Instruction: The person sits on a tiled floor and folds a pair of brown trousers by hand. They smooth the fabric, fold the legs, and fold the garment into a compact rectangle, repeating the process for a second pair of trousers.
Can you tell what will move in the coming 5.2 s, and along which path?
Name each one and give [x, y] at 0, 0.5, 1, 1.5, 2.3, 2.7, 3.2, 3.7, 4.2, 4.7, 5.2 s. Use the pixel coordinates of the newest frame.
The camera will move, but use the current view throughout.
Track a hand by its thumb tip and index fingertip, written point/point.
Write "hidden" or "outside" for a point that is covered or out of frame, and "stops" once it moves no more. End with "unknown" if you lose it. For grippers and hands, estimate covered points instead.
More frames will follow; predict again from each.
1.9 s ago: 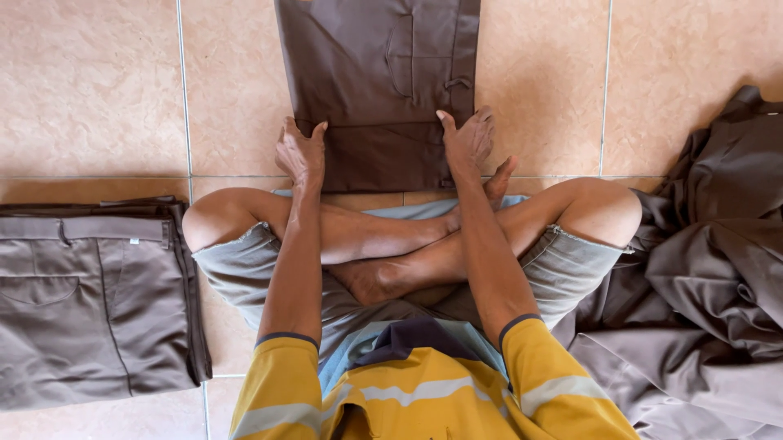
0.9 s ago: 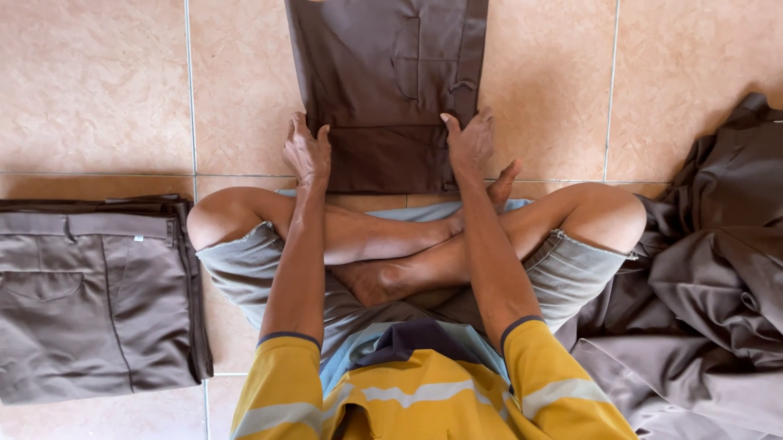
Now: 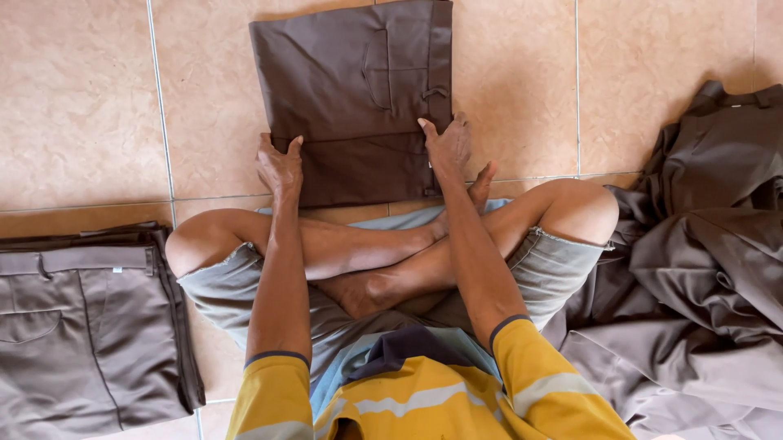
brown trousers: [358, 105] [357, 105] [360, 105] [357, 104] [354, 112] [229, 126] outside [39, 366] [37, 367] [23, 358] [23, 358]
left hand: [302, 137]/[266, 134] [301, 134]/[265, 134] [302, 133]/[265, 134] [297, 130]/[272, 134] [284, 132]/[267, 131] [142, 167]/[144, 171] outside [95, 430]/[115, 423] [126, 413]/[93, 427] [90, 376]/[37, 416] [184, 203]/[98, 192]
right hand: [421, 120]/[456, 117] [422, 116]/[456, 116] [420, 117]/[455, 116] [421, 117]/[454, 116] [418, 100]/[436, 95] [301, 60]/[309, 48] outside [85, 268]/[73, 235] [104, 264]/[74, 261] [86, 245]/[56, 208] [336, 127]/[356, 72]

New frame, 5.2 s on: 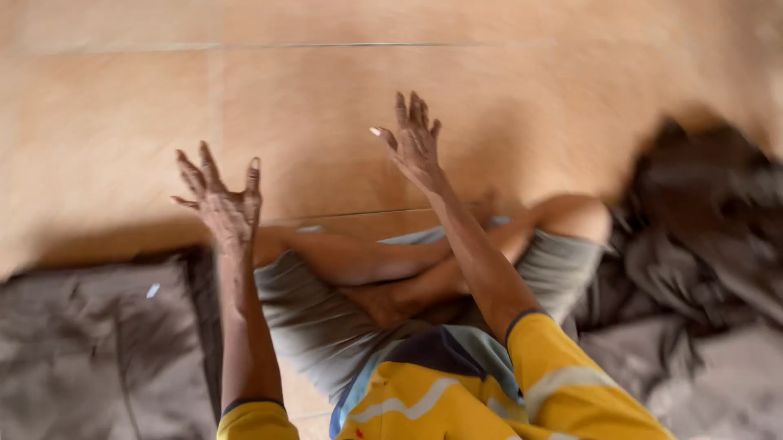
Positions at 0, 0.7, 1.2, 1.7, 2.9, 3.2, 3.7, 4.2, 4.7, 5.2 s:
brown trousers: hidden outside outside outside [627, 181] [624, 102] [432, 113] [394, 158] [339, 149] [327, 164]
left hand: [262, 163]/[204, 144] [680, 216]/[689, 153] [733, 320]/[749, 270] [710, 321]/[684, 274] [614, 138]/[620, 117] [588, 56]/[579, 18] [365, 60]/[328, 39] [439, 229]/[439, 205] [307, 187]/[310, 182] [302, 177]/[269, 172]
right hand: [380, 131]/[402, 93] [696, 285]/[772, 297] [699, 353]/outside [647, 352]/[656, 360] [599, 234]/[604, 224] [646, 140]/[658, 122] [409, 176]/[430, 153] [466, 203]/[476, 176] [397, 174]/[411, 140] [390, 231]/[384, 210]

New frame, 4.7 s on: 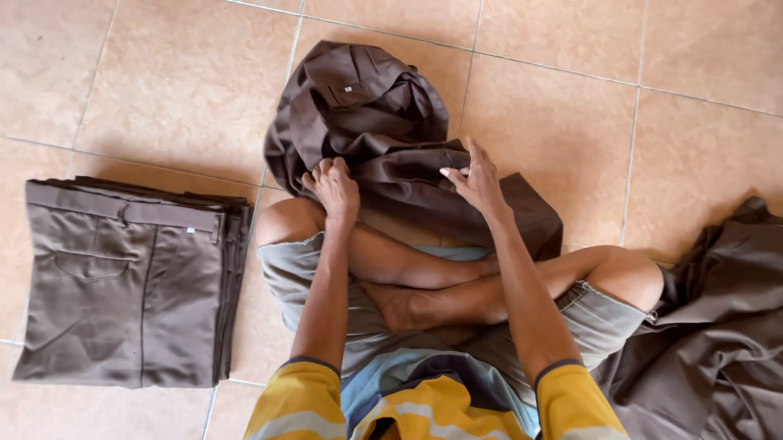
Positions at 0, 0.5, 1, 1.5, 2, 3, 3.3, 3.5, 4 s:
brown trousers: [385, 144] [371, 155] [462, 159] [479, 171] [496, 170] [514, 170] [465, 163] [462, 160] [517, 163]
left hand: [346, 176]/[351, 170] [342, 163]/[311, 155] [464, 250]/[453, 230] [410, 180]/[402, 166] [431, 206]/[416, 190] [446, 173]/[449, 164] [330, 136]/[337, 136] [312, 136]/[321, 139] [454, 145]/[455, 135]
right hand: [441, 175]/[461, 141] [424, 230]/[421, 207] [544, 166]/[568, 137] [445, 200]/[445, 211] [475, 176]/[484, 178] [490, 172]/[508, 153] [478, 237]/[491, 215] [478, 259]/[485, 247] [510, 181]/[518, 193]

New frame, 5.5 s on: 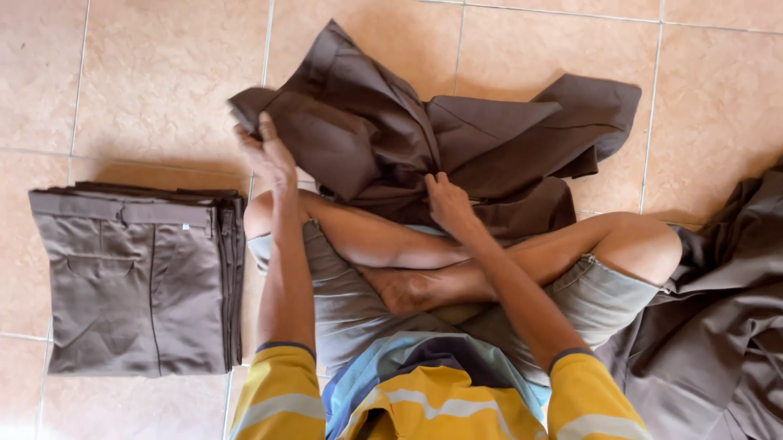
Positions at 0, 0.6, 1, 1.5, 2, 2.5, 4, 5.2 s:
brown trousers: [428, 141] [447, 114] [470, 100] [471, 83] [463, 82] [467, 91] [466, 112] [465, 112]
left hand: [262, 116]/[257, 125] [262, 117]/[260, 120] [302, 119]/[293, 116] [264, 132]/[260, 129] [250, 134]/[255, 131] [253, 135]/[259, 133] [267, 130]/[266, 133] [258, 135]/[256, 140]
right hand: [440, 201]/[434, 179] [451, 200]/[445, 168] [522, 174]/[530, 151] [492, 120]/[510, 69] [522, 121]/[532, 113] [596, 119]/[601, 107] [505, 169]/[509, 154] [463, 177]/[459, 172]

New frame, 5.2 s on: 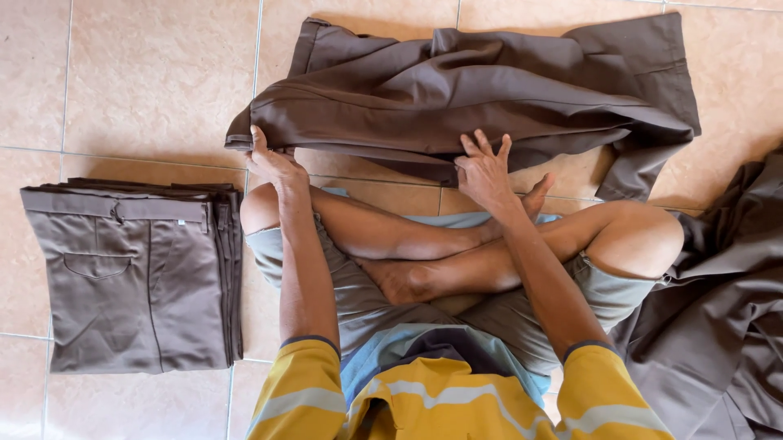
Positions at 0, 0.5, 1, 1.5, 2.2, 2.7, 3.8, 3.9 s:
brown trousers: [462, 100] [464, 96] [462, 94] [491, 98] [448, 99] [449, 106] [447, 126] [445, 124]
left hand: [251, 127]/[250, 132] [253, 129]/[251, 133] [267, 124]/[236, 142] [448, 142]/[453, 127] [296, 91]/[298, 76] [291, 147]/[290, 138] [289, 140]/[287, 131] [294, 140]/[290, 131]
right hand: [461, 166]/[457, 161] [486, 150]/[475, 141] [480, 146]/[473, 142] [485, 137]/[477, 131] [548, 112]/[542, 101] [530, 162]/[521, 160] [495, 188]/[503, 182] [526, 153]/[524, 152]

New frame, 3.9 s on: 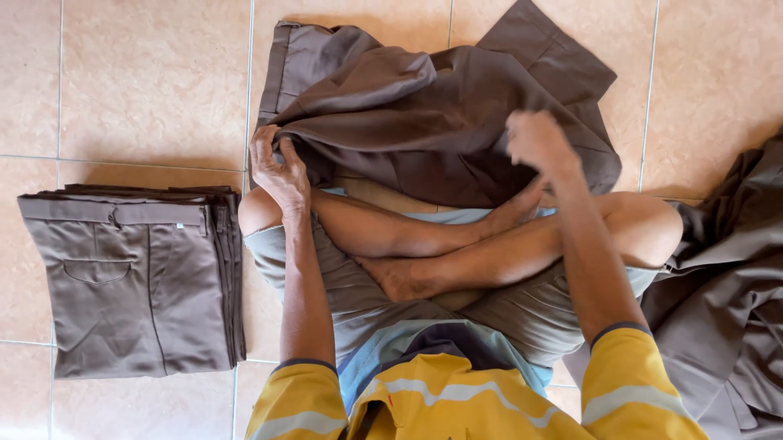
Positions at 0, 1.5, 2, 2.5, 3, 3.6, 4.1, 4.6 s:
brown trousers: [434, 116] [403, 95] [412, 108] [400, 107] [412, 107] [423, 114] [424, 115] [421, 105]
left hand: [283, 137]/[278, 127] [284, 150]/[275, 148] [304, 165]/[301, 157] [325, 151]/[307, 145] [332, 157]/[308, 152] [320, 165]/[317, 152] [327, 170]/[322, 161] [312, 162]/[308, 166]
right hand: [518, 142]/[516, 142] [528, 115]/[518, 97] [517, 119]/[526, 125] [495, 131]/[501, 114] [457, 161]/[449, 136] [532, 135]/[532, 136] [356, 190]/[360, 170] [449, 172]/[446, 156]

